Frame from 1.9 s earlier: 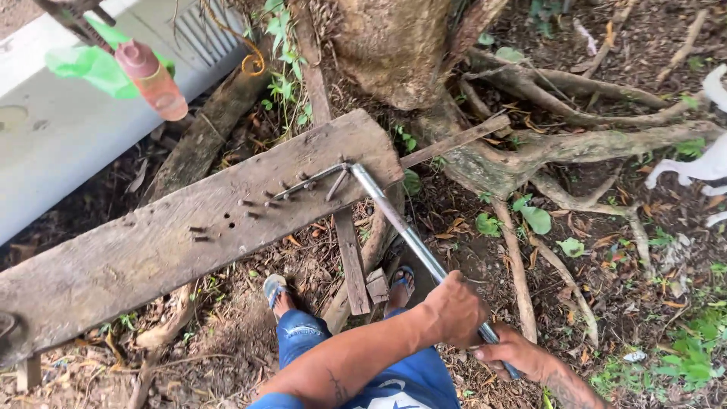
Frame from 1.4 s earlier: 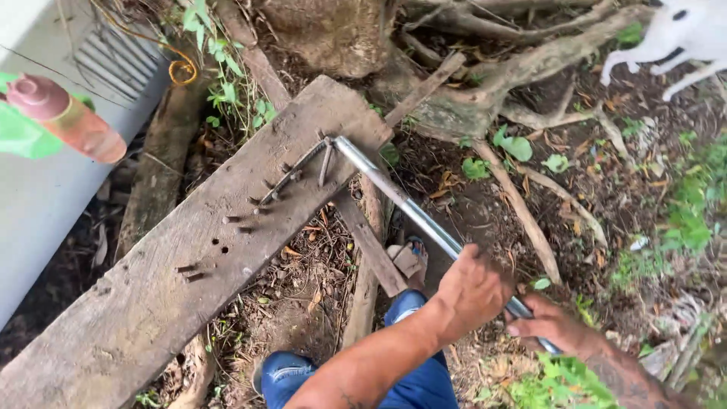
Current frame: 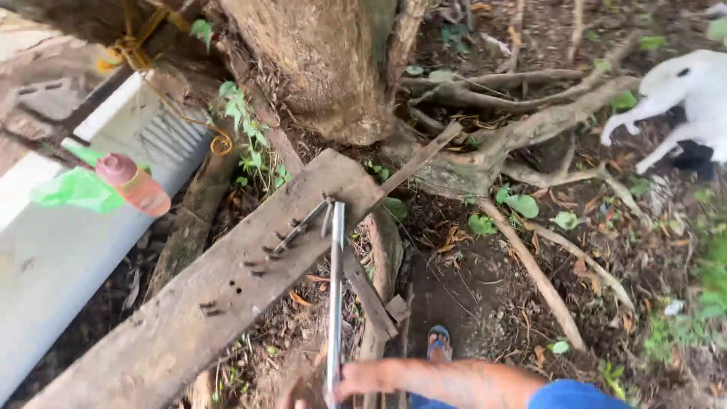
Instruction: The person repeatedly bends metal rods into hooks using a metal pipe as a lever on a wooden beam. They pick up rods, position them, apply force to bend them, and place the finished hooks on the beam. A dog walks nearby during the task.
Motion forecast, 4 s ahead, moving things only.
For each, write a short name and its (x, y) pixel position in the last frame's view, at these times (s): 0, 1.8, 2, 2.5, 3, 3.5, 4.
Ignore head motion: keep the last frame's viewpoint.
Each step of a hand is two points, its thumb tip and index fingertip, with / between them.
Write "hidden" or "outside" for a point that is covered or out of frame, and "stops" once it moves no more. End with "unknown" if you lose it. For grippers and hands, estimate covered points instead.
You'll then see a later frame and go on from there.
shiny metal pipe: (335, 307) (350, 323) (350, 321) (361, 313) (363, 315) (361, 310) (352, 312)
hooked metal rod: (302, 225) (302, 225) (302, 225) (315, 201) (313, 204) stops
right hand: (328, 390)/(334, 394) (347, 339)/(352, 346) (350, 289)/(355, 302) (344, 185)/(341, 180) stops

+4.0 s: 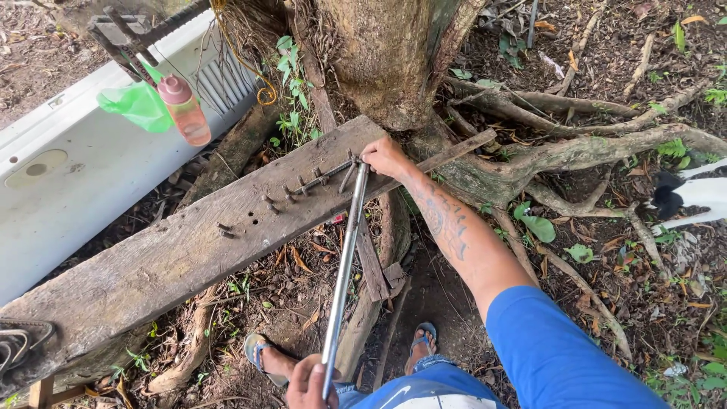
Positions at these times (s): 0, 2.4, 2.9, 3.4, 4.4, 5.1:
shiny metal pipe: (343, 278) hidden hidden (333, 299) (342, 291) (343, 288)
hooked metal rod: (331, 174) (320, 166) (349, 152) (355, 119) (335, 155) (330, 153)
right hand: (365, 159)/(361, 158) (366, 194)/(367, 198) (380, 141)/(384, 138) (345, 131)/(351, 129) (370, 141)/(361, 142) (365, 142)/(361, 138)

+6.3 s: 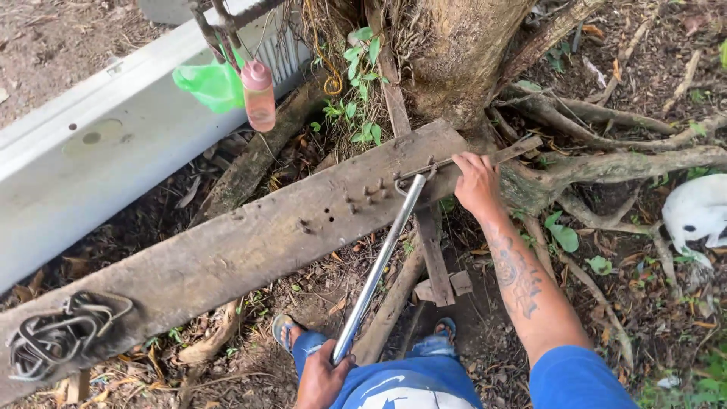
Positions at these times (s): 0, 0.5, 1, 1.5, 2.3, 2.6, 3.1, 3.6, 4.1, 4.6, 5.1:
shiny metal pipe: (377, 270) (449, 211) (536, 159) (560, 212) (543, 168) (538, 175) (542, 144) (517, 144) (513, 156) stops
hooked metal rod: (426, 169) (412, 174) (434, 177) (438, 165) (437, 155) (441, 156) (438, 160) (429, 163) stops
left hand: (351, 359)/(342, 355) (414, 323)/(403, 317) (408, 196)/(405, 183) (417, 175)/(420, 169) (413, 166)/(416, 158) (415, 168)/(418, 160) (412, 172)/(417, 163) stops
right hand: (463, 178)/(456, 159) (421, 276)/(410, 259) (549, 213)/(557, 220) (561, 220)/(568, 218) (549, 170)/(558, 168) (548, 176)/(555, 172) (549, 139)/(557, 140) (526, 139)/(534, 140) (530, 158)/(533, 150) (539, 156)/(538, 147) (531, 155)/(535, 150)

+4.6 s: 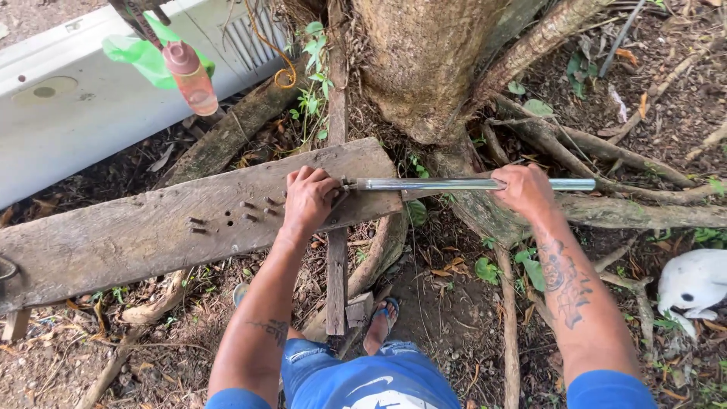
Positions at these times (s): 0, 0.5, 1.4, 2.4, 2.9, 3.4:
shiny metal pipe: (474, 184) (471, 182) (459, 181) (456, 242) (435, 292) (417, 275)
hooked metal rod: (342, 186) (342, 188) (327, 184) (330, 180) (339, 186) (323, 185)
left hand: (334, 191)/(338, 184) (335, 192)/(338, 184) (310, 212)/(292, 158) (309, 212)/(310, 142) (315, 214)/(311, 147) (300, 214)/(297, 148)
right hand: (492, 191)/(492, 181) (487, 187)/(491, 183) (533, 181)/(542, 182) (521, 303)/(529, 311) (459, 370)/(479, 381) (451, 357)/(466, 372)

